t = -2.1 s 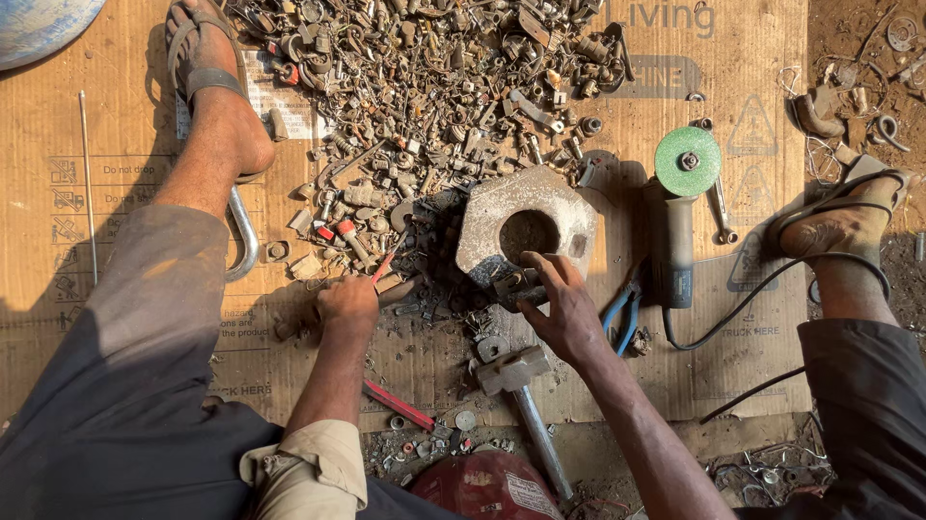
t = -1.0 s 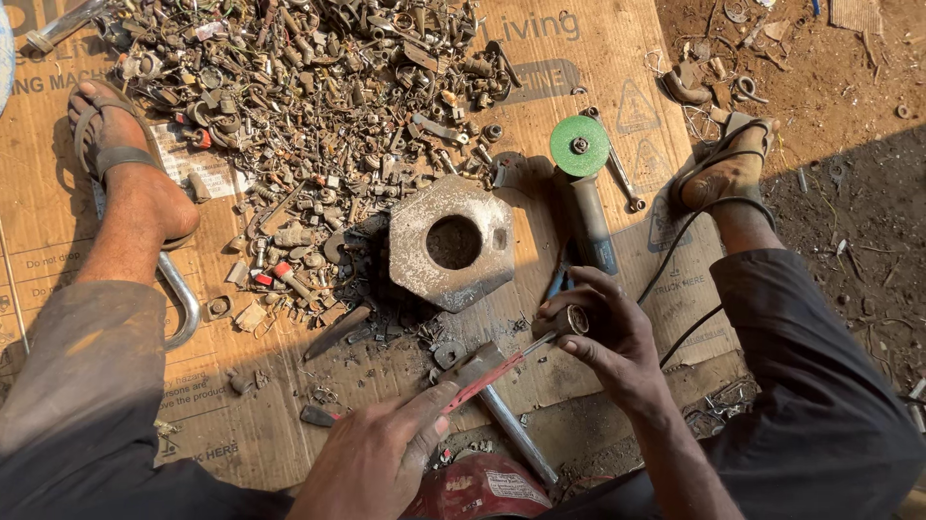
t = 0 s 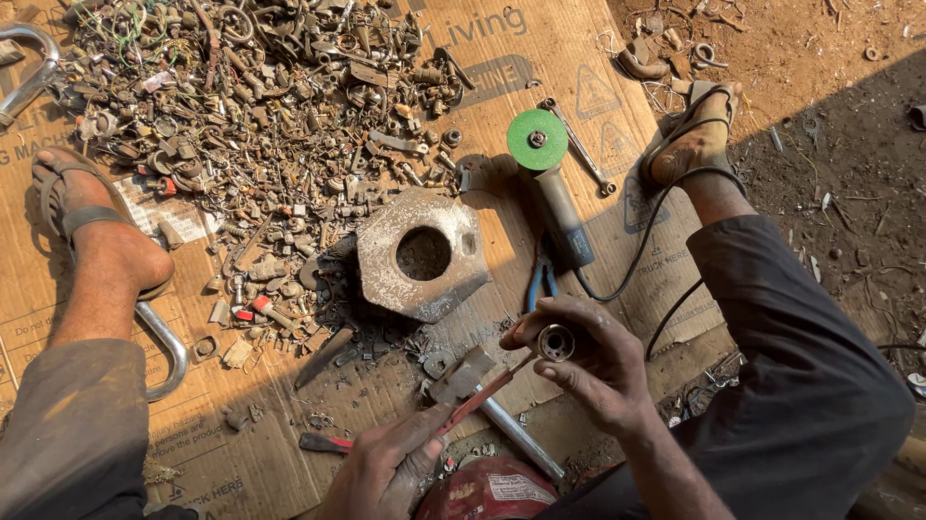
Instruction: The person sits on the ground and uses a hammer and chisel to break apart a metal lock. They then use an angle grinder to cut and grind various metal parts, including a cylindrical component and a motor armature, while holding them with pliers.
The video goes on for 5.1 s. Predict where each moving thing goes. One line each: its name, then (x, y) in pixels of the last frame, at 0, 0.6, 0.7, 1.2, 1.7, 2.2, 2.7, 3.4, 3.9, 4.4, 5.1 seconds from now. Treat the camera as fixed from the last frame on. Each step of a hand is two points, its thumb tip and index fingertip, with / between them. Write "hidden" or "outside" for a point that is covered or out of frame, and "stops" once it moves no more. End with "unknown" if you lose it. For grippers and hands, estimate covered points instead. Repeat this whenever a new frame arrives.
red-handled screwdriver: (482, 394) (489, 396) (491, 391) (495, 397) (494, 399) (494, 396) (492, 390) (499, 420) (490, 402) (480, 359) (481, 365)
dark cylindrical metal valve body: (554, 342) (557, 338) (547, 344) (547, 355) (555, 345) (559, 343) (548, 340) (565, 354) (542, 333) (500, 310) (518, 298)
left hand: (436, 439)/(445, 408) (451, 431)/(459, 404) (454, 434)/(459, 406) (462, 434)/(467, 402) (459, 436)/(467, 405) (454, 436)/(463, 402) (455, 429)/(460, 398) (481, 442)/(487, 421) (485, 416)/(488, 393) (471, 401)/(476, 381) (458, 411)/(455, 382)
right hand: (545, 367)/(540, 304) (548, 358)/(536, 317) (534, 367)/(518, 324) (536, 378)/(524, 342) (547, 371)/(531, 322) (549, 368)/(533, 325) (538, 364)/(526, 322) (531, 373)/(540, 376) (503, 337)/(512, 341) (533, 317)/(495, 303) (542, 309)/(535, 301)

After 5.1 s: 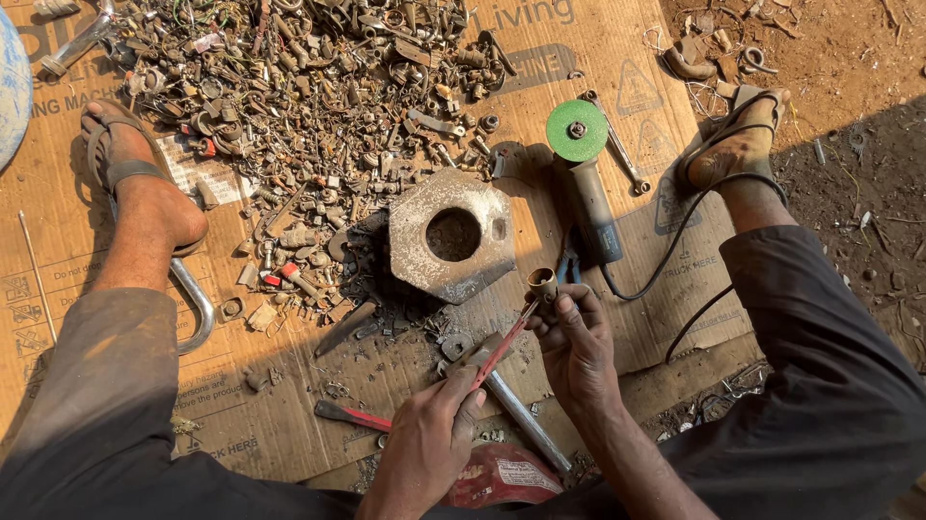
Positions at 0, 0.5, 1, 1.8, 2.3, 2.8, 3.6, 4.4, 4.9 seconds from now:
red-handled screwdriver: (499, 351) (453, 354) (465, 359) (482, 388) (474, 396) (465, 404) hidden hidden (383, 407)
dark cylindrical metal valve body: (543, 287) (578, 277) (536, 299) (560, 286) hidden hidden hidden hidden hidden
whitish round pipe fitting: hidden hidden hidden hidden hidden hidden hidden (481, 329) (514, 452)
left hand: (473, 393)/(471, 365) (456, 382)/(442, 377) (461, 391)/(452, 380) (242, 201)/(233, 196) (187, 188)/(184, 181) (415, 368)/(423, 353) (370, 336)/(370, 304) (400, 336)/(407, 311) (503, 464)/(503, 454)
right hand: (566, 301)/(559, 293) (603, 283)/(557, 260) (565, 300)/(520, 287) (562, 255)/(545, 246) (354, 264)/(316, 210) (595, 292)/(584, 281) (438, 94)/(427, 93) (492, 323)/(468, 325) (542, 451)/(496, 447)

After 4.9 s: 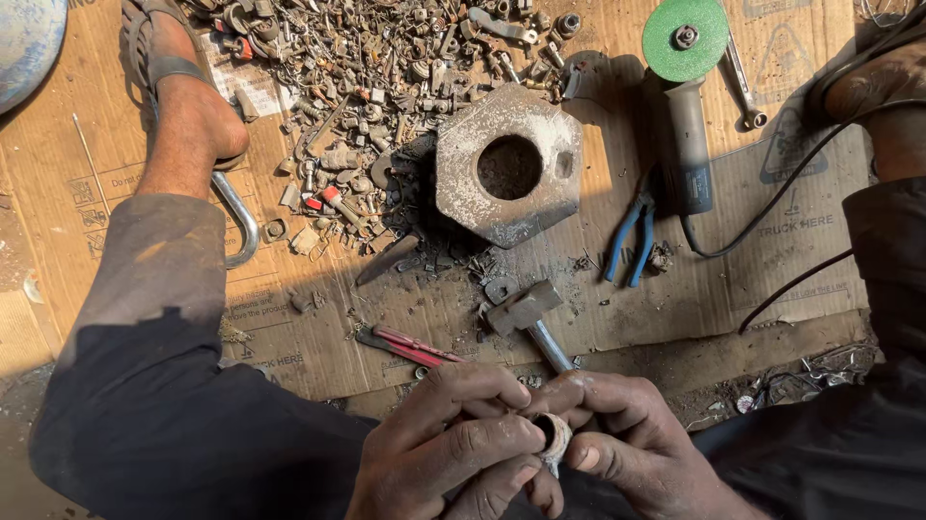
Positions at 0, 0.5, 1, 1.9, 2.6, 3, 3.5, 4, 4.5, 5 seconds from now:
whitish round pipe fitting: (550, 438) (515, 446) (500, 438) (520, 466) (511, 462) (493, 453) (511, 460) (512, 465) (510, 435) (516, 437)
small round-headed metal stem: hidden (541, 458) (529, 464) hidden hidden (519, 463) hidden hidden hidden hidden
left hand: (537, 456)/(537, 445) (495, 461)/(492, 443) (479, 448)/(481, 432) (526, 498)/(504, 478) (505, 494)/(496, 443) (485, 479)/(492, 430) (506, 490)/(506, 469) (518, 482)/(522, 444) (532, 464)/(521, 414) (526, 455)/(502, 417)
right hand: (582, 441)/(530, 420) (556, 468)/(529, 466) (548, 478)/(514, 469) (548, 471)/(526, 463) (533, 475)/(523, 463) (523, 486)/(514, 481) (527, 475)/(524, 466) (532, 463)/(520, 437) (527, 453)/(531, 436) (525, 446)/(528, 428)

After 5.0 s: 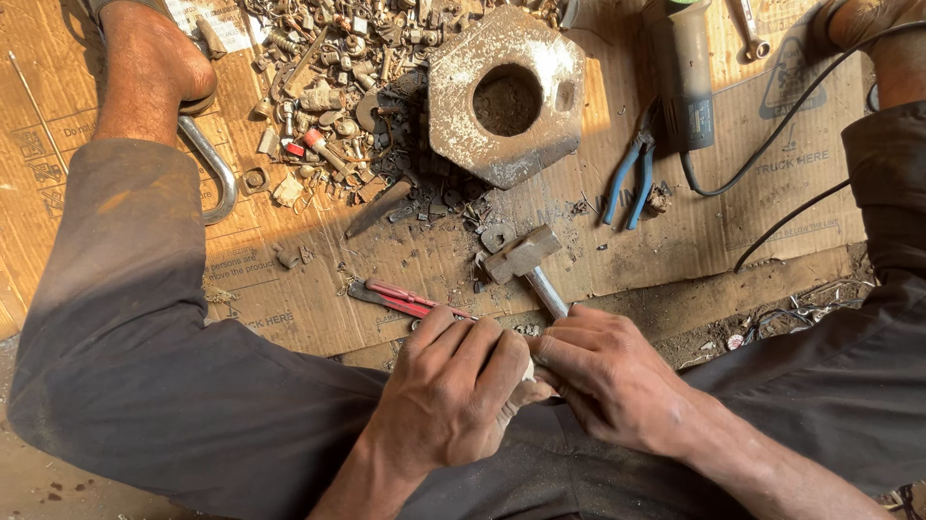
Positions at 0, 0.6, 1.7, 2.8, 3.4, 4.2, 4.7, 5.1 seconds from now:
whitish round pipe fitting: (527, 373) hidden (498, 332) (500, 351) (508, 402) (520, 456) (488, 383) (481, 352)
small round-headed metal stem: hidden hidden (525, 336) (531, 349) (538, 387) (554, 444) (574, 399) (564, 386)
left hand: (542, 385)/(512, 354) (537, 383)/(538, 343) (524, 356)/(494, 319) (527, 394)/(501, 330) (554, 449)/(503, 380) (551, 475)/(507, 420) (467, 431)/(506, 347) (442, 375)/(503, 318)
right hand: (535, 381)/(537, 365) (559, 390)/(541, 403) (528, 356)/(528, 330) (548, 358)/(536, 332) (568, 393)/(544, 375) (575, 448)/(569, 426) (582, 402)/(570, 387) (571, 384)/(561, 377)

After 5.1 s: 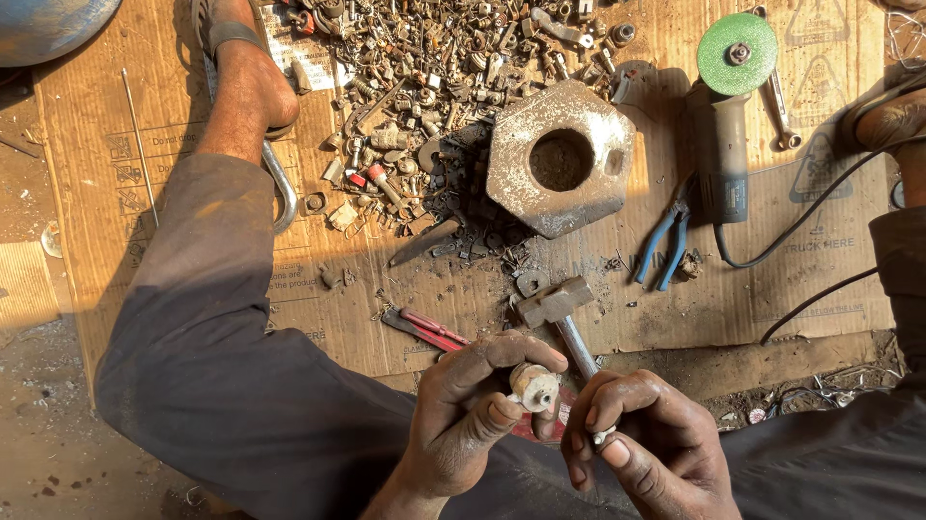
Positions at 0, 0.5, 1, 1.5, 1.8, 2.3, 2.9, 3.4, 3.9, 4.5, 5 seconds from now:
whitish round pipe fitting: (534, 387) (505, 288) (492, 247) hidden hidden hidden hidden hidden hidden hidden hidden
small hex nut fitting: hidden hidden hidden hidden hidden hidden (558, 73) (567, 360) (553, 397) (578, 403) (499, 183)
left hand: (500, 404)/(552, 358) (511, 307)/(518, 283) (498, 260)/(491, 236) (251, 182)/(229, 172) (310, 127)/(297, 111) (424, 298)/(424, 276) (478, 322)/(479, 286) (557, 381)/(565, 321) (549, 416)/(546, 368) (560, 412)/(580, 371) (514, 204)/(498, 184)
right hand: (612, 431)/(600, 424) (606, 272)/(615, 263) (453, 107)/(445, 68) (647, 273)/(640, 269) (627, 240)/(624, 234) (571, 58)/(563, 48) (568, 87)/(552, 76) (577, 367)/(546, 337) (587, 410)/(559, 370) (609, 429)/(598, 398) (636, 262)/(641, 240)

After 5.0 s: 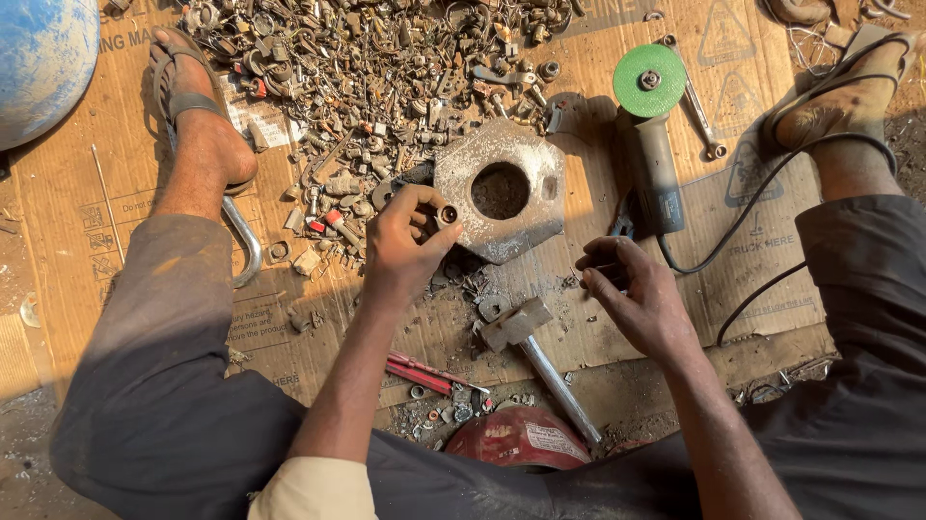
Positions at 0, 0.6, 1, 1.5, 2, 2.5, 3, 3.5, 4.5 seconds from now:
small hex nut fitting: (447, 217) (470, 248) (498, 249) (522, 264) (543, 269) (565, 190) stops
left hand: (463, 234)/(447, 218) (484, 254)/(475, 235) (502, 259)/(502, 235) (521, 270)/(525, 248) (540, 285)/(539, 246) (527, 299)/(534, 273) (527, 299)/(529, 274) (517, 298)/(525, 279) (517, 299)/(522, 283)
right hand: (585, 278)/(590, 256) (566, 296)/(571, 286) (559, 300)/(562, 289) (548, 289)/(542, 279) (555, 274)/(556, 260) (563, 202)/(571, 180) (561, 212)/(568, 192) (562, 210)/(570, 190) (559, 205)/(569, 184)

